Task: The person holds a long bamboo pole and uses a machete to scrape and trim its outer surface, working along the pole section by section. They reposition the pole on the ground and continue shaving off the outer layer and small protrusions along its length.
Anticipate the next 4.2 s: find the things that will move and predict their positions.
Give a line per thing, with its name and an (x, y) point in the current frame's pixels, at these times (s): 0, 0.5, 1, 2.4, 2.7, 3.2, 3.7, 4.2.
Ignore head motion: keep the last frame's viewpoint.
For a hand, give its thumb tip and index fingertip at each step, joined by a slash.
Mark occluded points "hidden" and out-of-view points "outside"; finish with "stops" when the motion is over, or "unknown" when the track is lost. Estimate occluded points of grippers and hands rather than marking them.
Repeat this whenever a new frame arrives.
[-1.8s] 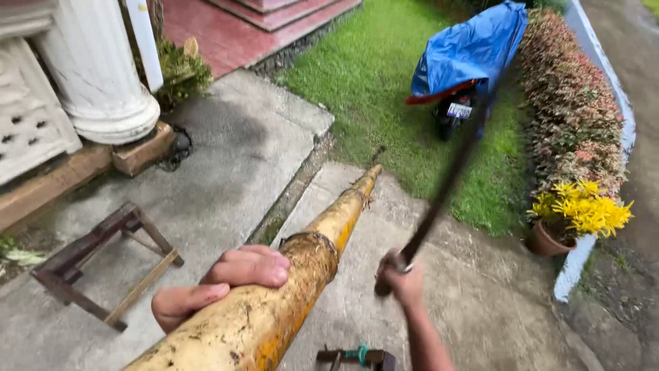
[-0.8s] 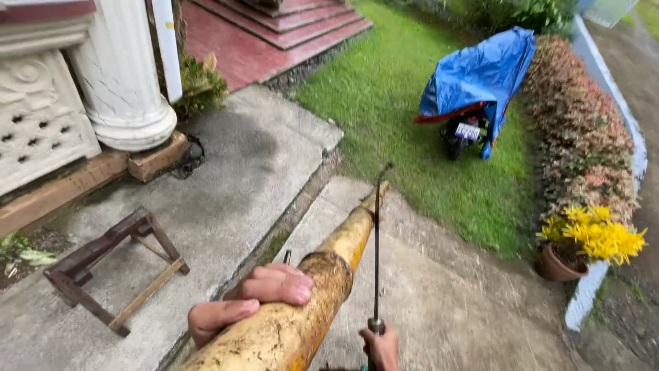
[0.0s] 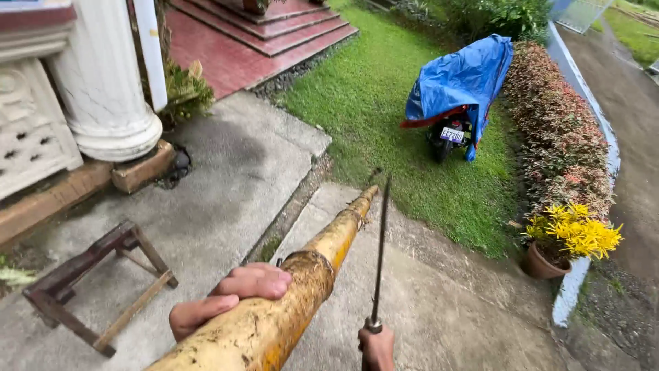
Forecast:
yellow bamboo pole: (306, 276) (306, 274) (310, 289) (313, 293) (318, 289) (316, 269) (326, 259) (328, 269)
machete: (380, 268) (365, 267) (537, 269) (375, 270) (366, 291) (459, 198) (385, 251) (380, 253)
left hand: (225, 347)/(228, 305) (219, 353)/(233, 313) (229, 358)/(239, 319) (214, 362)/(231, 322) (201, 363)/(217, 323) (221, 335)/(236, 287) (255, 324)/(256, 274) (247, 343)/(258, 301)
right hand: (365, 335)/(367, 333) (360, 318)/(361, 317) (397, 275)/(402, 273) (362, 329)/(364, 327) (361, 324)/(364, 324) (376, 283)/(382, 282) (370, 310)/(374, 307) (368, 315)/(371, 315)

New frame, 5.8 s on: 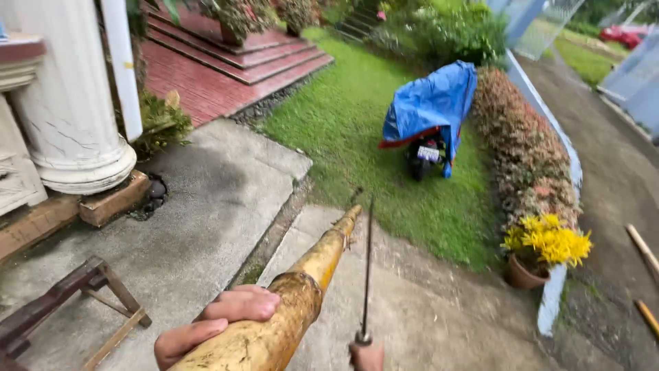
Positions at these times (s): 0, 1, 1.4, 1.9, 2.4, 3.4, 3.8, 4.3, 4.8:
yellow bamboo pole: (295, 296) (301, 304) (307, 299) (308, 293) (307, 294) (313, 293) (307, 290) (310, 293) (322, 307)
machete: (367, 289) (530, 319) (391, 268) (362, 298) (519, 348) (357, 290) (557, 318) (400, 259) (370, 304)
left hand: (208, 360)/(225, 321) (243, 361)/(245, 323) (248, 356)/(250, 319) (240, 346)/(245, 309) (251, 349)/(255, 309) (270, 352)/(269, 316) (261, 344)/(260, 304) (262, 343)/(262, 309) (264, 352)/(265, 323)
right hand: (360, 346)/(361, 346) (390, 297)/(391, 297) (359, 343)/(360, 341) (348, 356)/(355, 351) (410, 288)/(414, 295) (351, 351)/(355, 346) (433, 271)/(442, 269) (373, 307)/(373, 311) (356, 349)/(358, 344)

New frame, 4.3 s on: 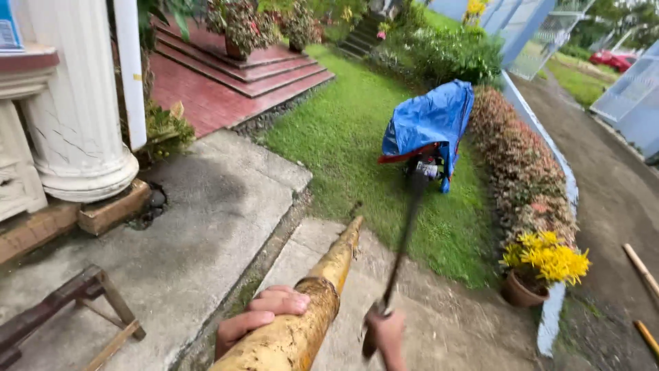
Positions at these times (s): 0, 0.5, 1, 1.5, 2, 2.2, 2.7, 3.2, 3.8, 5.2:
yellow bamboo pole: (316, 297) (328, 311) (321, 304) (315, 301) (317, 298) (321, 296) (326, 304) (324, 293) (328, 294) (336, 284)
machete: (397, 263) (367, 307) (526, 329) (463, 227) (352, 315) (381, 280) (358, 320) (531, 314) (359, 312) (516, 280)
left hand: (269, 346)/(269, 312) (271, 356)/(272, 326) (275, 357)/(274, 322) (259, 365)/(263, 329) outside/(256, 339) (264, 360)/(262, 323) (283, 369)/(275, 328) (273, 356)/(272, 316) (271, 353)/(272, 317) (307, 361)/(268, 309)
right hand: (371, 310)/(371, 314) (353, 352)/(355, 347) (395, 299)/(400, 297) (384, 300)/(388, 296) (342, 367)/(346, 369) (361, 336)/(363, 336) (346, 348)/(348, 349) (419, 276)/(428, 271) outside/(349, 370) (390, 279)/(400, 276)

